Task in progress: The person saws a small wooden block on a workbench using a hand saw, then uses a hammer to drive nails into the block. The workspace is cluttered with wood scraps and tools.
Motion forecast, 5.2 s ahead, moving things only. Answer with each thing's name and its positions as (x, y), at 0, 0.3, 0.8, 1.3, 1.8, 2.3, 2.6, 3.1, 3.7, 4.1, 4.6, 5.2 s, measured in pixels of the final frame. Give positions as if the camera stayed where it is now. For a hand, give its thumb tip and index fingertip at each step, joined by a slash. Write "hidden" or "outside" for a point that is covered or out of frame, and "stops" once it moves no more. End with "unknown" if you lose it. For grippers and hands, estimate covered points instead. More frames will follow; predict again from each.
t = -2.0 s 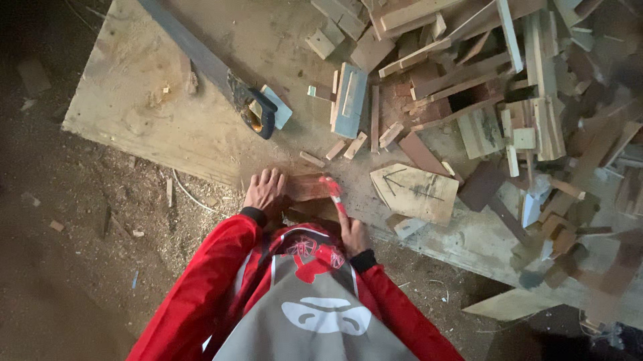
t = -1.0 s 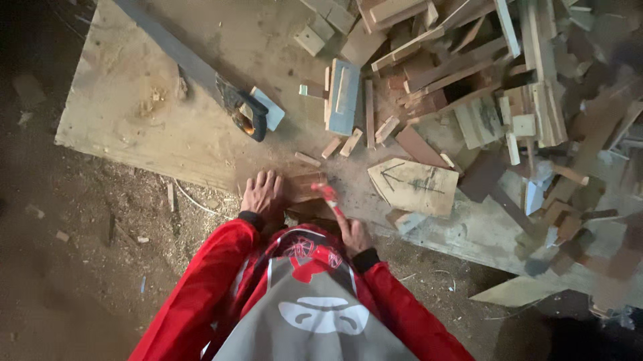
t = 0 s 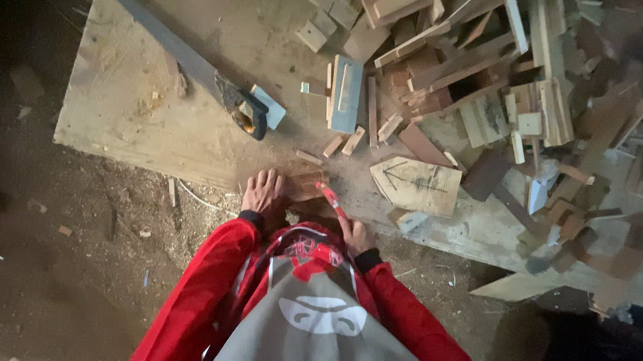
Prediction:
red claw hammer: (333, 201) (323, 208) (331, 204) (324, 201) (324, 202) (338, 204) (343, 198) (330, 200) (326, 201) (347, 191) (353, 186) (416, 206)
brown wooden block: (299, 187) (302, 190) (300, 187) (300, 187) (303, 187) (303, 180) (303, 182) (299, 187) (301, 186) (294, 183) (276, 179) (371, 188)
left hand: (286, 205)/(277, 184) (288, 204)/(279, 179) (292, 203)/(283, 174) (290, 202)/(281, 176) (287, 208)/(281, 177) (285, 208)/(281, 175) (283, 209)/(280, 176) (290, 199)/(283, 173) (287, 207)/(280, 173) (287, 199)/(282, 192) (268, 201)/(267, 194) (369, 224)/(355, 203)
right hand: (338, 220)/(344, 229) (336, 223)/(340, 231) (343, 226)/(344, 228) (339, 220)/(344, 224) (341, 219)/(343, 224) (346, 222)/(347, 228) (347, 215)/(349, 224) (345, 220)/(343, 220) (339, 217)/(342, 221) (352, 209)/(351, 216) (357, 206)/(355, 214) (422, 227)/(414, 231)

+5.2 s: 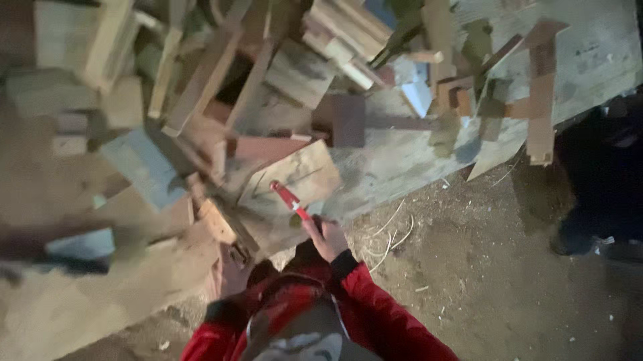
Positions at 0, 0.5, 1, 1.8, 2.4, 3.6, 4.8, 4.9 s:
red claw hammer: (293, 204) (335, 178) (346, 162) (352, 155) (344, 163) (280, 195) (247, 189) (260, 191)
brown wooden block: (227, 227) (235, 221) (230, 215) hidden hidden (244, 207) (250, 212) (251, 209)
left hand: (252, 256)/(228, 245) (268, 234)/(253, 233) (273, 154)/(273, 148) (276, 150)/(274, 150) (264, 138)/(260, 136) (251, 205)/(248, 203) stops
right hand: (306, 223)/(309, 225) (348, 190)/(351, 199) (359, 177)/(362, 185) (362, 168)/(364, 183) (357, 175)/(361, 188) (288, 215)/(300, 210) (262, 203)/(268, 196) (271, 207)/(282, 205)

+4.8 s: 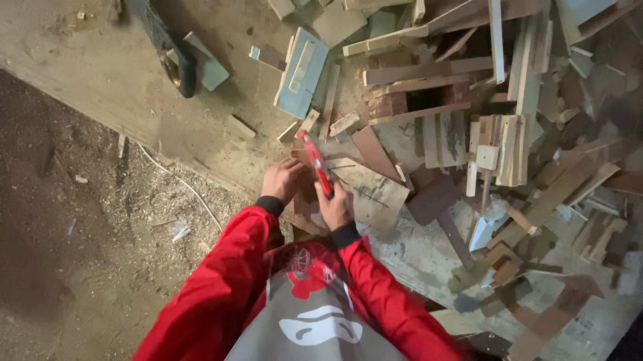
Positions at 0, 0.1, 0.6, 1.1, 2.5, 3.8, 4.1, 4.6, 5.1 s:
red claw hammer: (318, 164) (324, 175) (328, 189) (330, 189) (324, 184) (333, 192) (334, 193) (331, 188) (329, 183)
left hand: (305, 176)/(306, 171) (303, 175)/(304, 169) (303, 170)/(304, 165) (303, 170)/(304, 164) (296, 180)/(304, 165) (303, 164)/(300, 152) (293, 161)/(294, 149) (305, 161)/(304, 158) (307, 162)/(311, 156)
right hand: (318, 185)/(326, 184) (321, 195)/(328, 200) (327, 207)/(330, 213) (330, 208)/(332, 219) (325, 206)/(331, 211) (331, 215)/(337, 222) (333, 215)/(337, 218) (329, 208)/(335, 213) (328, 203)/(333, 208)

